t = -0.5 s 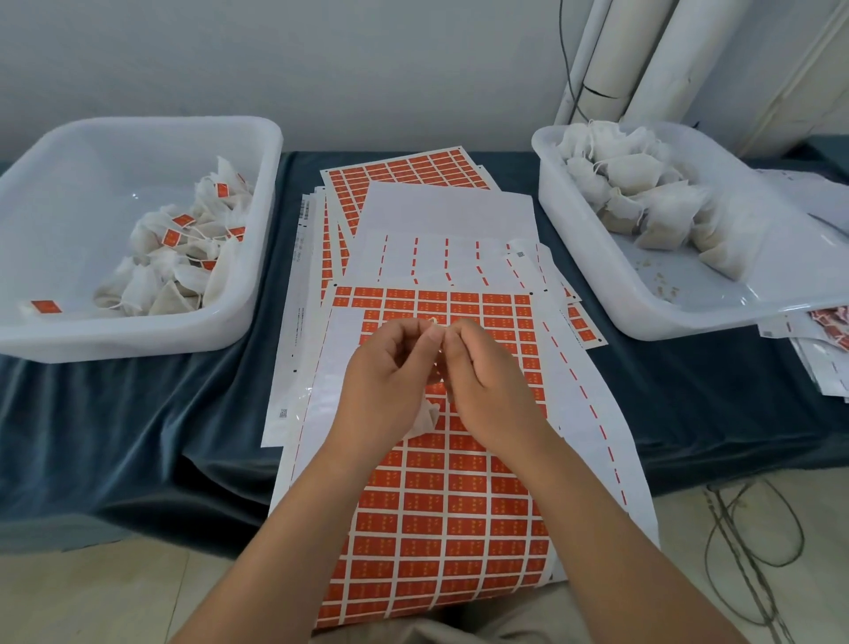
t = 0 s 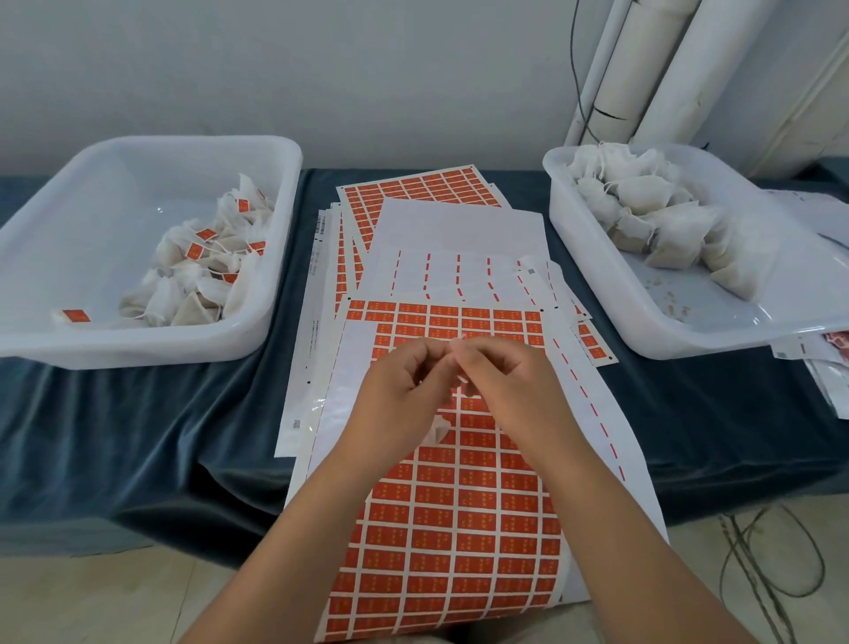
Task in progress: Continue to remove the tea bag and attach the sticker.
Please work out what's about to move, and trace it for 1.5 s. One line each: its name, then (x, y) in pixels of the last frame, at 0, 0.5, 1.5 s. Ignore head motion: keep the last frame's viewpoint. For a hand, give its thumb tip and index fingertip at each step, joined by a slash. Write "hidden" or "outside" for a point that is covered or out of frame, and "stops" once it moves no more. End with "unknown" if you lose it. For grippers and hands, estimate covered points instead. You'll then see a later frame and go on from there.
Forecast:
white tea bag with red sticker tag: (436, 430) (419, 433) (252, 214)
left hand: (454, 348)/(469, 359) (442, 355)/(457, 382) (242, 226)/(260, 237)
right hand: (457, 336)/(442, 347) (450, 319)/(431, 325) (421, 367)/(413, 399)

